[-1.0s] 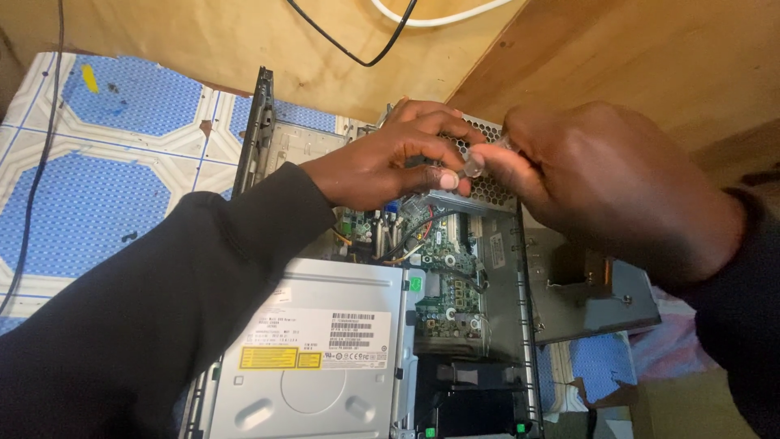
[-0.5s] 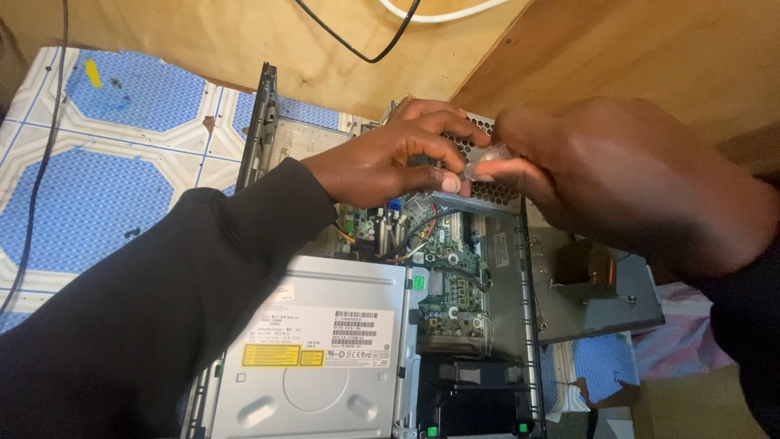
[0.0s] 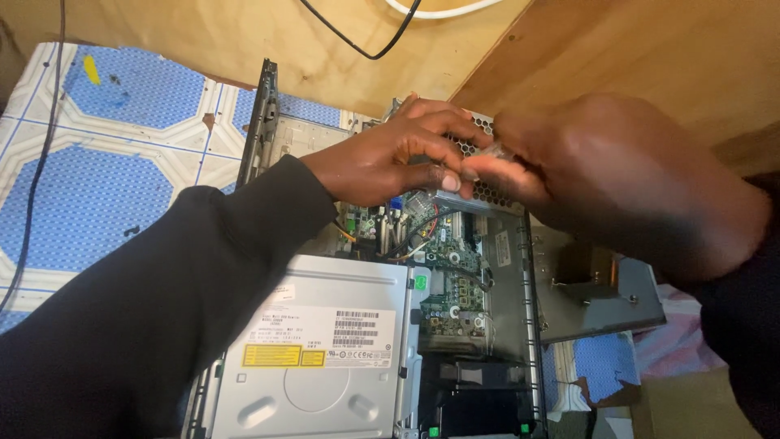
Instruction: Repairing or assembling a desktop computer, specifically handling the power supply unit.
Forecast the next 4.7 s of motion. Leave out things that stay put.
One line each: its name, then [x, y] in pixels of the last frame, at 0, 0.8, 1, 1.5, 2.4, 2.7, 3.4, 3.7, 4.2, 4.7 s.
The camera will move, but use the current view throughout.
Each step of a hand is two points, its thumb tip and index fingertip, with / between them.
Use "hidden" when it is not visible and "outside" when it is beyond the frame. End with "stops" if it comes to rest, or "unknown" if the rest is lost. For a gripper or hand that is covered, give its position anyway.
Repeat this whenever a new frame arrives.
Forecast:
metal power supply unit with honeycomb grille: [463, 160] [462, 159] [463, 159] [463, 159] [463, 162] [469, 158] [484, 185] [484, 191] stops
clear-handled screwdriver: [490, 155] [490, 156] [491, 158] [495, 164] [494, 168] [506, 161] [575, 296] [563, 302] [552, 293] [549, 292]
left hand: [452, 188]/[460, 190] [455, 192]/[462, 192] [453, 190]/[460, 189] [455, 193]/[465, 190] [454, 199]/[461, 194] [454, 196]/[463, 189] [453, 241]/[470, 118] [448, 247]/[473, 130] [447, 249]/[486, 136] [451, 249]/[482, 133]
right hand: [477, 181]/[527, 169] [475, 185]/[537, 173] [480, 187]/[536, 173] [489, 187]/[526, 171] [492, 193]/[530, 178] [503, 184]/[540, 175] [576, 324]/[564, 274] [558, 310]/[550, 279] [546, 304]/[545, 287] [545, 304]/[537, 273]

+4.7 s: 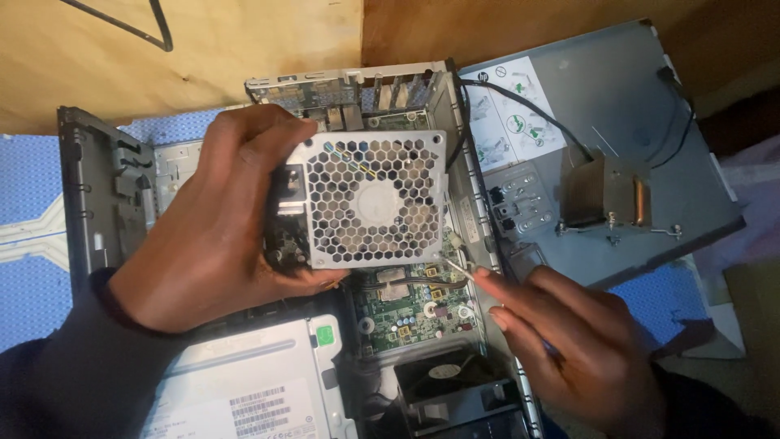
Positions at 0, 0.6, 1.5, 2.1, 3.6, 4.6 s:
metal power supply unit with honeycomb grille: [358, 201] [350, 205] [333, 220] [327, 228] [349, 215] [358, 208]
clear-handled screwdriver: [502, 305] [403, 298] [390, 292] hidden [512, 311] [494, 304]
left hand: [339, 287]/[305, 120] [344, 282]/[287, 126] [338, 297]/[271, 138] [334, 298]/[268, 143] [332, 288]/[289, 136] [344, 284]/[306, 124]
right hand: [499, 322]/[481, 280] [411, 327]/[385, 283] [429, 341]/[380, 267] [336, 378]/[319, 293] [509, 316]/[492, 265] [500, 323]/[474, 272]

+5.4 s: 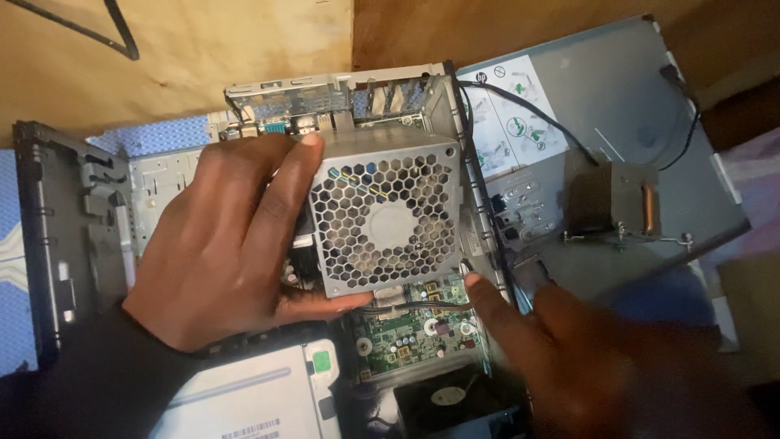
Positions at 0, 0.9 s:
right hand: [521, 353]/[499, 294] [552, 374]/[489, 281]

